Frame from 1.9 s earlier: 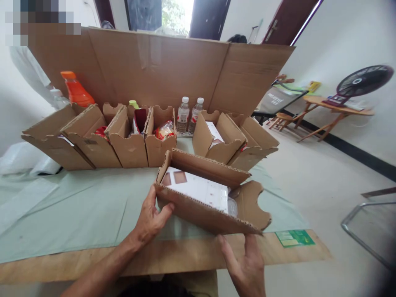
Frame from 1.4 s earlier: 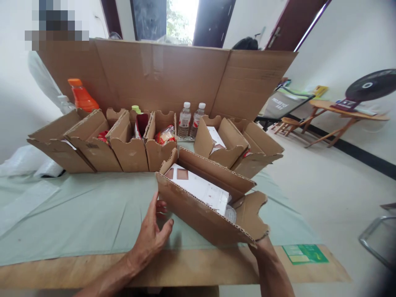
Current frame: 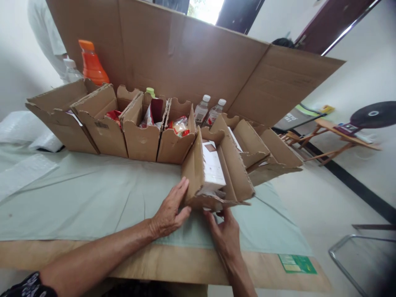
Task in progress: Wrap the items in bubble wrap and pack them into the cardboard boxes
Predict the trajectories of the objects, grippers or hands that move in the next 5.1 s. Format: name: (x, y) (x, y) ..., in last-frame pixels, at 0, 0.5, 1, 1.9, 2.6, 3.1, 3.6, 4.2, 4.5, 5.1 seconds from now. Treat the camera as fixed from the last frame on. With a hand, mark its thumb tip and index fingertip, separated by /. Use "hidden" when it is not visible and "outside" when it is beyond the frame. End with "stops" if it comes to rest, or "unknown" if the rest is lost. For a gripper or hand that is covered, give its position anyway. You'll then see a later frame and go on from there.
cardboard box with white carton: (214, 172) (208, 151) (202, 137) stops
cardboard box with red snack packet: (178, 132) (178, 132) (178, 132) (178, 132) (215, 212) (221, 223) (195, 213) (169, 195) stops
left hand: (188, 208)/(189, 180) (185, 210)/(188, 183) (184, 210)/(190, 189) (185, 212)/(192, 199) (137, 208)/(132, 187) (171, 232)/(165, 199) (151, 230)/(145, 204) (133, 208)/(126, 190) stops
right hand: (207, 209)/(211, 205) (207, 178)/(211, 185) (198, 183)/(197, 174) (182, 153)/(184, 134) (266, 263)/(269, 241) (227, 257)/(242, 241) (208, 245)/(218, 226) (218, 219)/(216, 200) (219, 156)/(217, 141) (217, 150)/(215, 153)

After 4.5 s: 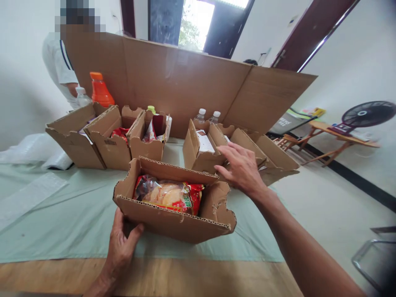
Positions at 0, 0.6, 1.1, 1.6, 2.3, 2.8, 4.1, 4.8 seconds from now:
cardboard box with red snack packet: (173, 204) (174, 203) (172, 203) (148, 196) (200, 179) (192, 175) stops
bubble wrap strip: (30, 198) (30, 198) (30, 198) (30, 198) (30, 198) outside (172, 234) (179, 244)
left hand: (141, 219)/(134, 203) (142, 219)/(135, 202) (140, 220)/(134, 205) (121, 229)/(113, 206) (162, 207)/(155, 179) (38, 214)/(37, 201) (157, 245)/(163, 224) (142, 235)/(141, 238)
right hand: (219, 164)/(216, 151) (217, 159)/(215, 161) (231, 211)/(227, 194) (184, 238)/(190, 214) (202, 214)/(208, 203) (201, 220)/(202, 216) (173, 243)/(166, 227) (210, 233)/(211, 235)

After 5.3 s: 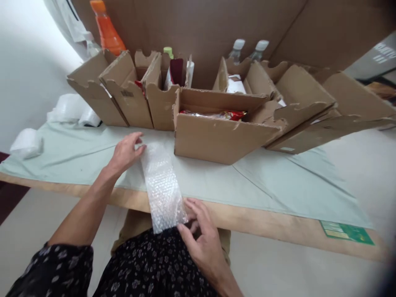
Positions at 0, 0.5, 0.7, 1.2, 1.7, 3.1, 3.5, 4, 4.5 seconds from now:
bubble wrap strip: (162, 185) (155, 181) (150, 178) (149, 172) (148, 171) (149, 172) (165, 189) (220, 190) (267, 115)
left hand: (142, 146)/(143, 137) (149, 228)/(158, 211) (144, 206)/(152, 202) (144, 192)/(144, 181) (148, 202)/(150, 189) (137, 186)/(137, 177) (165, 196)/(169, 188) (186, 155)/(190, 124) (187, 145)/(194, 142)
right hand: (185, 222)/(185, 203) (174, 214)/(165, 211) (173, 210)/(167, 203) (169, 189)/(168, 175) (168, 195)/(158, 194) (165, 180)/(159, 176) (172, 204)/(177, 178) (232, 193)/(230, 189) (282, 117)/(269, 117)

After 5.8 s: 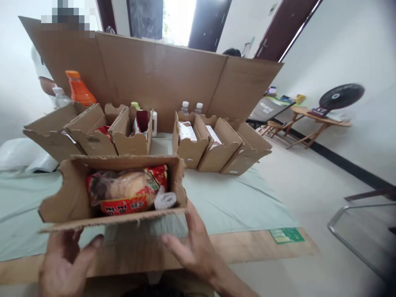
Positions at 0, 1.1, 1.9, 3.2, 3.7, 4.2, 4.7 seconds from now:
cardboard box with red snack packet: (121, 191) (180, 187) (175, 168) (158, 130) stops
cardboard box with red and white pouch: (134, 132) (134, 132) (134, 132) (134, 132) (134, 132) (131, 165) (169, 199)
left hand: (104, 224)/(90, 201) (153, 198)/(136, 178) (158, 179)/(157, 163) (148, 168)/(147, 161) (127, 163)/(130, 163) (84, 199)/(84, 191) (110, 230)/(108, 210)
right hand: (165, 229)/(175, 190) (210, 195)/(204, 183) (189, 211)/(195, 190) (158, 170)/(156, 158) (142, 146)/(140, 129) (153, 181)/(150, 185) (215, 243)/(215, 205)

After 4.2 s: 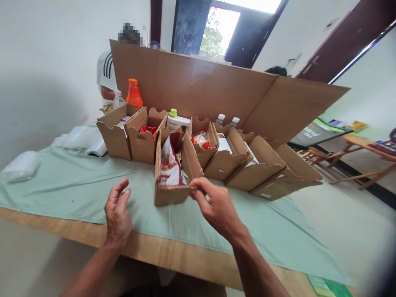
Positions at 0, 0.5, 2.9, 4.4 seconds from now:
cardboard box with red and white pouch: (175, 167) (201, 208) (211, 177) (211, 177)
bubble wrap strip: (22, 167) hidden (139, 206) (191, 219)
left hand: (129, 188)/(127, 181) (145, 222)/(143, 202) (123, 201)/(129, 201) (143, 199)/(146, 194)
right hand: (192, 187)/(187, 189) (247, 267)/(247, 226) (230, 237)/(232, 222) (241, 219)/(236, 216)

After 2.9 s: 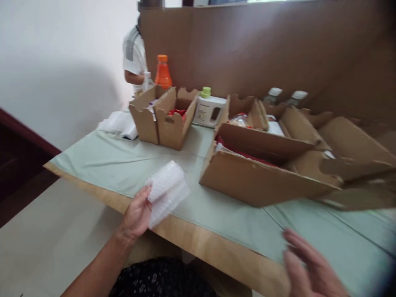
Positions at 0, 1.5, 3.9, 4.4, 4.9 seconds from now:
bubble wrap strip: (167, 191) (224, 216) stops
left hand: (153, 185)/(158, 186) (170, 185)/(174, 181) (161, 201)/(162, 194) stops
right hand: (277, 248)/(280, 231) (297, 231)/(288, 225) unknown

